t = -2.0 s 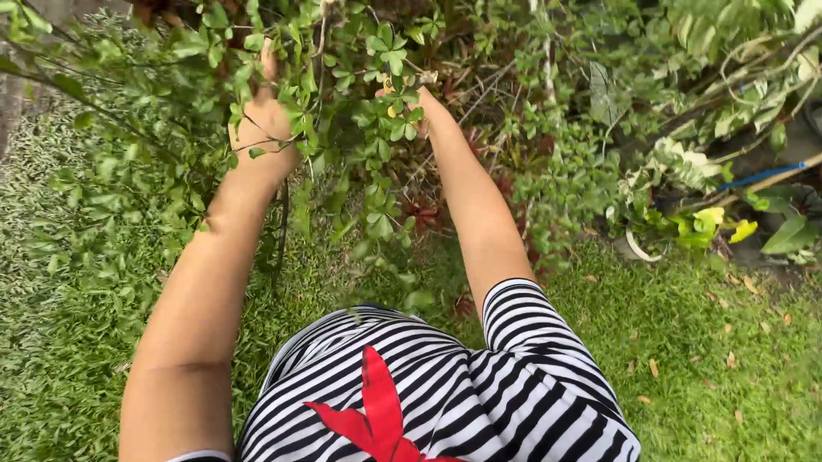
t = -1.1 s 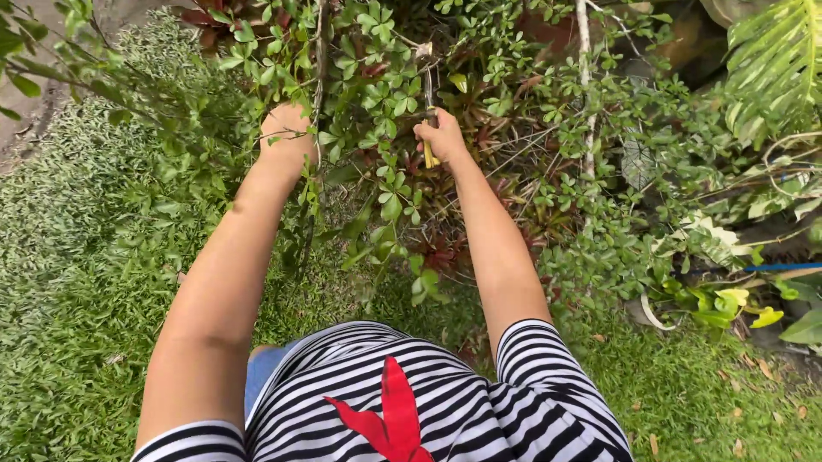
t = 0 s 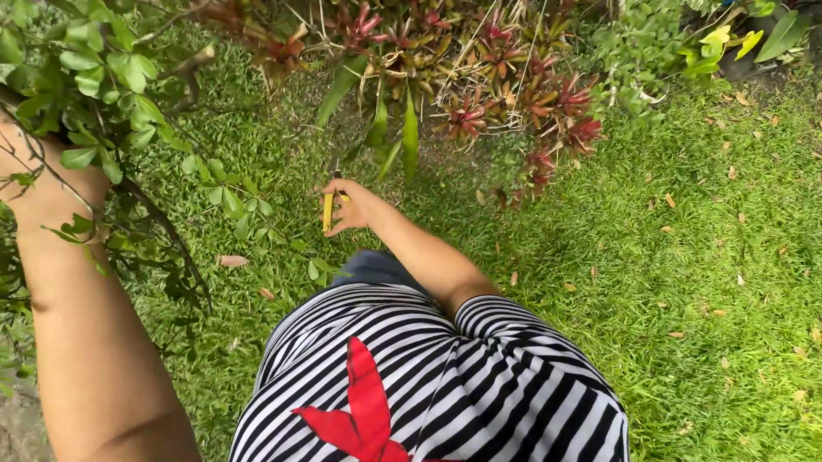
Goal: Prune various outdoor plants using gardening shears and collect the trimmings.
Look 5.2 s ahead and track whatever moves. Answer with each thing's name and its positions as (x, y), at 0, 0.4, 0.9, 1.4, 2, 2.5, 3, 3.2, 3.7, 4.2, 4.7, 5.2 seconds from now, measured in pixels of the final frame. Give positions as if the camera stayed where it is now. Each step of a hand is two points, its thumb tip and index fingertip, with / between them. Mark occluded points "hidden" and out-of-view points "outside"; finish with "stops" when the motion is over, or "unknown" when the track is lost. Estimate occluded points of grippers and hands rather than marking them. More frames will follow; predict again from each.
yellow-handled pruning shears: (333, 198) (308, 199) (202, 52) outside outside outside outside outside outside outside outside outside
bunch of leafy branches: (71, 122) outside outside outside outside outside outside outside outside outside (81, 32) (72, 22)
left hand: (84, 131)/(57, 109) outside outside outside outside outside (53, 32)/(21, 18) (22, 19)/(8, 18) outside outside (131, 48)/(131, 28) (113, 31)/(124, 39)
right hand: (328, 187)/(324, 195) (301, 200)/(301, 199) (204, 90)/(195, 52) outside outside outside outside outside outside outside outside outside

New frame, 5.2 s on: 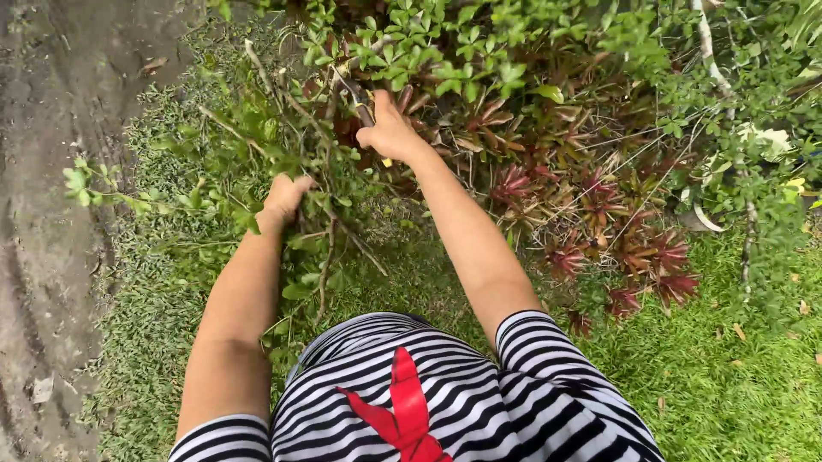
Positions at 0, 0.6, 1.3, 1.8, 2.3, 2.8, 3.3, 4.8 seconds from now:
yellow-handled pruning shears: (365, 115) (375, 122) (376, 117) (382, 164) (404, 169) (389, 132) stops
bunch of leafy branches: (283, 169) (259, 159) (316, 174) (279, 165) (309, 181) (314, 187) (298, 176) (285, 175)
left hand: (312, 179)/(313, 180) (289, 174)/(279, 172) (341, 182)/(339, 176) (308, 182)/(310, 178) (334, 193)/(334, 192) (343, 198)/(347, 193) (323, 195)/(323, 193) (308, 184)/(307, 179)
right hand: (364, 137)/(383, 89) (375, 140)/(390, 120) (368, 123)/(378, 96) (384, 152)/(366, 163) (398, 183)/(393, 152) (386, 155)/(395, 141) (391, 160)/(392, 155) (387, 157)/(392, 143)

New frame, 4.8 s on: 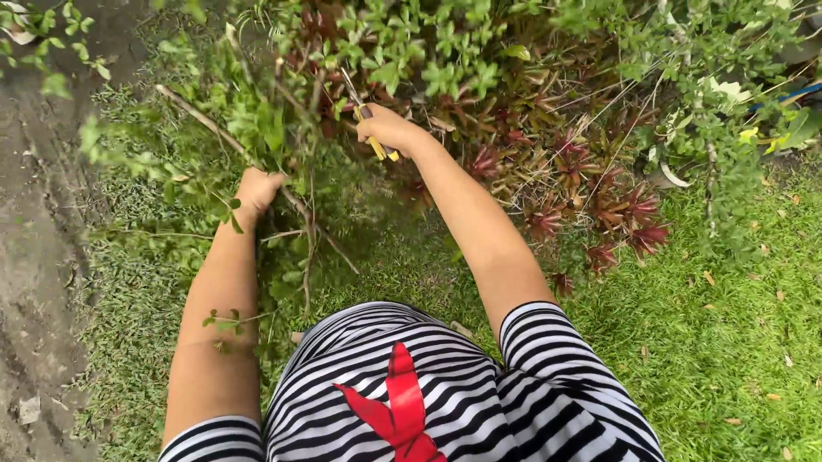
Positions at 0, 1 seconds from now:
yellow-handled pruning shears: (365, 115) (334, 145)
bunch of leafy branches: (259, 167) (170, 212)
left hand: (284, 174)/(282, 169) (207, 209)/(198, 193)
right hand: (361, 137)/(364, 124) (324, 160)/(315, 150)

